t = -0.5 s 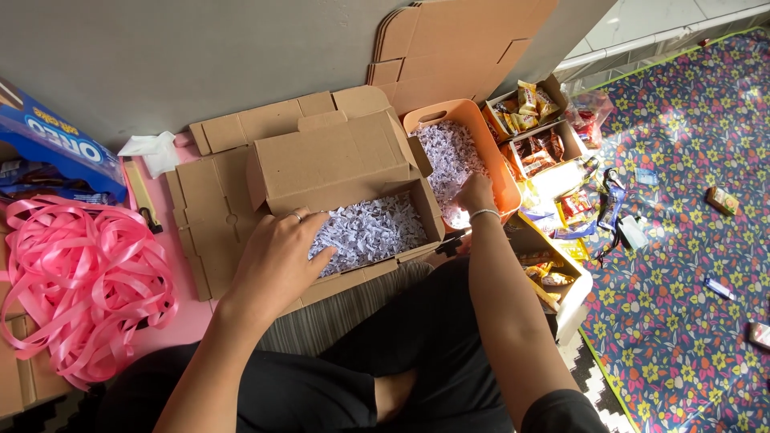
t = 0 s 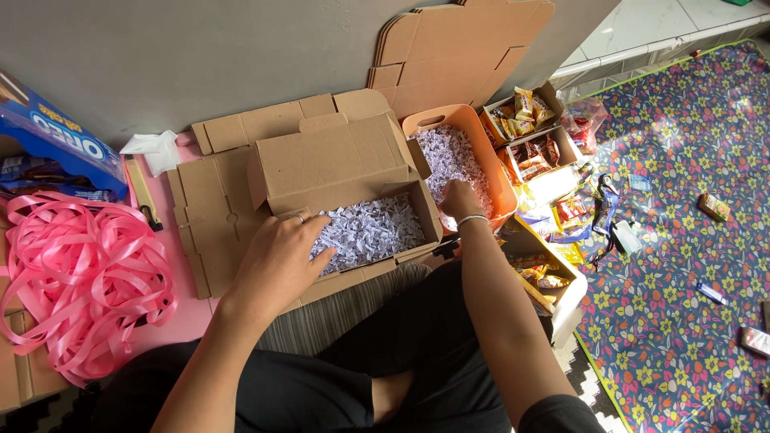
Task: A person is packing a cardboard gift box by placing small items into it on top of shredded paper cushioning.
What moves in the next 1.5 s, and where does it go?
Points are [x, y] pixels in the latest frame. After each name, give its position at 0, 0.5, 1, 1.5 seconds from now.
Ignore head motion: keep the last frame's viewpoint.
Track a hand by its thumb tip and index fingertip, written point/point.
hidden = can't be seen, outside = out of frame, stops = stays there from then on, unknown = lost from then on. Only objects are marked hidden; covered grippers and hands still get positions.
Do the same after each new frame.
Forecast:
pinch of white shredded paper: hidden [460, 188] [460, 184] [437, 175]
left hand: [325, 248]/[325, 221] [324, 248]/[326, 221] [324, 248]/[327, 222] [343, 229]/[344, 207]
right hand: [441, 208]/[442, 199] [463, 191]/[456, 189] [461, 181]/[459, 177] [440, 169]/[439, 164]

